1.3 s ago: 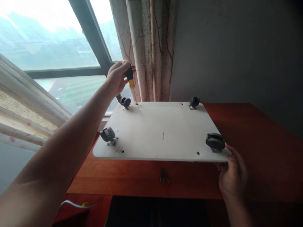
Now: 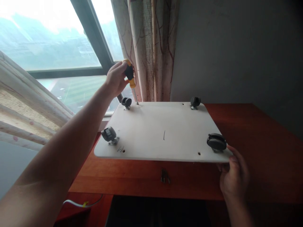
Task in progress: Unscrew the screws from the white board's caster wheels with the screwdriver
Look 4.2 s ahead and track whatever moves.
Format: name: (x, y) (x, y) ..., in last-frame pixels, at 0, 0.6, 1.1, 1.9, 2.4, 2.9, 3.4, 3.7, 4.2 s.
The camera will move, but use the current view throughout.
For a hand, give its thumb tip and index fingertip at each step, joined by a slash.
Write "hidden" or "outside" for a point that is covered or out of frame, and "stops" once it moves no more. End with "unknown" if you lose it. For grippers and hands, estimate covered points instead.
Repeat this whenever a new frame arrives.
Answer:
yellow and black screwdriver: (131, 79) (131, 79) (130, 81) (131, 78) (121, 79) (110, 102) (106, 106) (100, 114) (96, 140)
metal screw: (138, 103) (138, 103) (138, 103) (138, 103) (138, 103) (136, 104) (144, 124) (154, 149) (174, 179)
left hand: (129, 63)/(128, 65) (133, 66)/(127, 66) (132, 62)/(129, 66) (128, 61)/(128, 66) (117, 60)/(116, 63) (105, 83)/(111, 85) (100, 89)/(109, 88) (91, 98)/(103, 94) (81, 137)/(94, 121)
right hand: (230, 155)/(226, 148) (230, 155)/(227, 148) (230, 155)/(227, 148) (235, 157)/(232, 148) (189, 118)/(187, 116) (135, 104)/(139, 103) (137, 101)/(138, 101) (158, 150)/(154, 150) (180, 182)/(173, 181)

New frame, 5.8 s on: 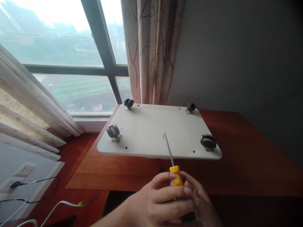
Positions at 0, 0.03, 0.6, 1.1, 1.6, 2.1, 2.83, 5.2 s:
yellow and black screwdriver: (177, 179) (179, 178) (228, 167) (217, 173) (215, 173) (215, 173) (212, 171) (211, 166)
left hand: (190, 224)/outside (189, 223)/outside (128, 172)/(136, 168) (122, 170)/(127, 168) (122, 170)/(128, 165) (121, 169)/(126, 165) (113, 166)/(118, 163) unknown
right hand: (187, 180)/(173, 174) (188, 181)/(174, 174) (226, 161)/(226, 159) (211, 158)/(213, 160) (210, 156)/(211, 161) (210, 158)/(212, 159) (208, 160)/(211, 162) (201, 132)/(200, 127)

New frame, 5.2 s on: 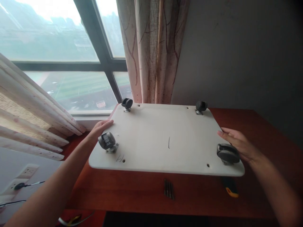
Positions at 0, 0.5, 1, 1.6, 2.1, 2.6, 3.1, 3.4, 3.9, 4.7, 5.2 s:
white board with caster wheels: (165, 137) (167, 129) (164, 141) (163, 134) (163, 134) (162, 132) (162, 132) (163, 132) (164, 132) stops
white scalloped rail: hidden hidden (164, 142) (163, 155) (164, 152) (162, 152) (162, 151) (163, 151) (166, 150) (170, 150) (170, 151)
right hand: (215, 137)/(212, 130) (231, 136)/(230, 128) (232, 141)/(223, 131) (218, 137)/(208, 130) (216, 133)/(206, 128) (213, 130)/(203, 126) (216, 131)/(205, 123) (216, 132)/(205, 123) (216, 132)/(206, 122) (225, 131)/(219, 123) (230, 157)/(222, 151)

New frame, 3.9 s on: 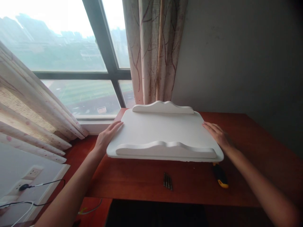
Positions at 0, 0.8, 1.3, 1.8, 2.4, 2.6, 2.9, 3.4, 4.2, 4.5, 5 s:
white scalloped rail: (166, 150) (169, 150) (169, 150) (169, 150) (170, 147) (171, 142) (167, 137) stops
left hand: (115, 133)/(123, 123) (115, 130)/(119, 124) (124, 148)/(126, 145) (125, 150)/(127, 145) (124, 147)/(125, 142) (124, 143)/(124, 137) (127, 137)/(128, 131) (127, 139)/(127, 133) (129, 139)/(129, 134) stops
right hand: (210, 133)/(201, 125) (217, 132)/(212, 125) (220, 152)/(214, 148) (217, 156)/(214, 149) (220, 152)/(218, 146) (220, 149)/(218, 142) (213, 143)/(209, 137) (211, 143)/(206, 138) stops

